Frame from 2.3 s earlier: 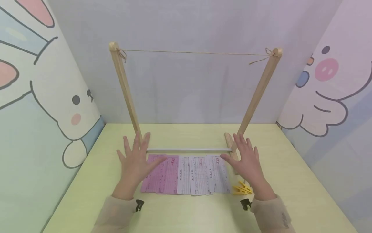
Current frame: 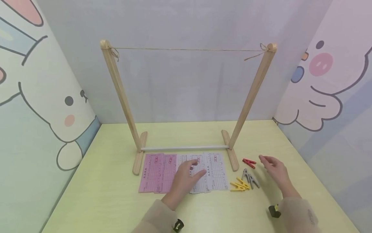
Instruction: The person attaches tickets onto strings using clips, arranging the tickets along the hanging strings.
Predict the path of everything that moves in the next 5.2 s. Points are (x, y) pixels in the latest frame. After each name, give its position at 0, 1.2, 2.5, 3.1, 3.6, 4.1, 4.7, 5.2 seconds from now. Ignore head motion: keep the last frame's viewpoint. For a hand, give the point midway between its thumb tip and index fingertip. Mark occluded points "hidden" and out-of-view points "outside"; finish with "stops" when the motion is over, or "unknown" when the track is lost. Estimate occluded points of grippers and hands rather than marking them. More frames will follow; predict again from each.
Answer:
white paper ticket: (218, 172) (218, 172) (217, 168) (218, 167) (216, 165) (212, 160) (212, 142) (210, 131)
red clothes clip: (249, 163) (249, 163) (250, 161) (252, 163) (257, 157) (264, 130) (267, 97) (271, 69)
left hand: (202, 167) (210, 170) (210, 174) (210, 172) (212, 166) (213, 155) (206, 147) (205, 126)
right hand: (265, 158) (255, 163) (255, 166) (257, 165) (263, 157) (272, 128) (276, 95) (279, 64)

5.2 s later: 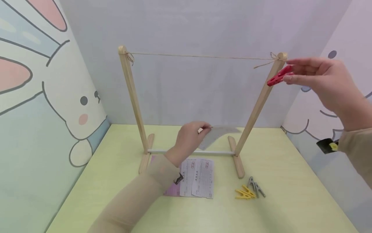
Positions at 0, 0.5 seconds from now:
white paper ticket: (217, 135) (230, 119)
red clothes clip: (280, 76) (284, 48)
left hand: (212, 130) (223, 115)
right hand: (288, 72) (295, 42)

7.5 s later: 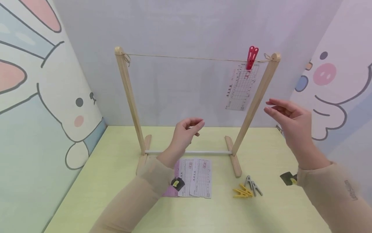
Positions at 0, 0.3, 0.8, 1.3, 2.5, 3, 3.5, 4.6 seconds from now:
left hand: (205, 122) (203, 125) (200, 132) (197, 137) (193, 157) (193, 165) (194, 171) (193, 174)
right hand: (271, 104) (272, 115) (273, 125) (278, 133) (272, 167) (268, 177) (265, 184) (257, 190)

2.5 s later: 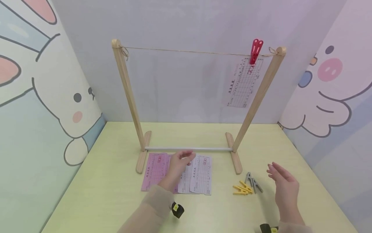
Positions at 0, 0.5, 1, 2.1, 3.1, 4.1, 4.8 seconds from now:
white paper ticket: (201, 175) (201, 175) (201, 175) (201, 174) (202, 174) (203, 170) (201, 161)
gray clothes clip: (256, 185) (256, 185) (256, 185) (255, 184) (255, 184) (261, 180) (267, 171)
left hand: (194, 155) (193, 162) (195, 168) (194, 171) (195, 173) (195, 170) (193, 160)
right hand: (274, 165) (270, 175) (266, 181) (258, 188) (259, 187) (268, 182) (274, 166)

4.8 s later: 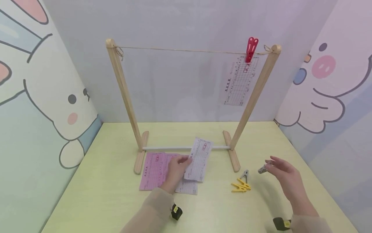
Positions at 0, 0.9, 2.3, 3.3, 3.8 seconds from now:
white paper ticket: (199, 160) (203, 153) (209, 134) (209, 113) (212, 103)
gray clothes clip: (264, 168) (262, 151) (254, 117) (252, 91) (253, 77)
left hand: (191, 159) (194, 153) (199, 133) (199, 113) (201, 105)
right hand: (270, 163) (268, 147) (259, 112) (256, 86) (256, 69)

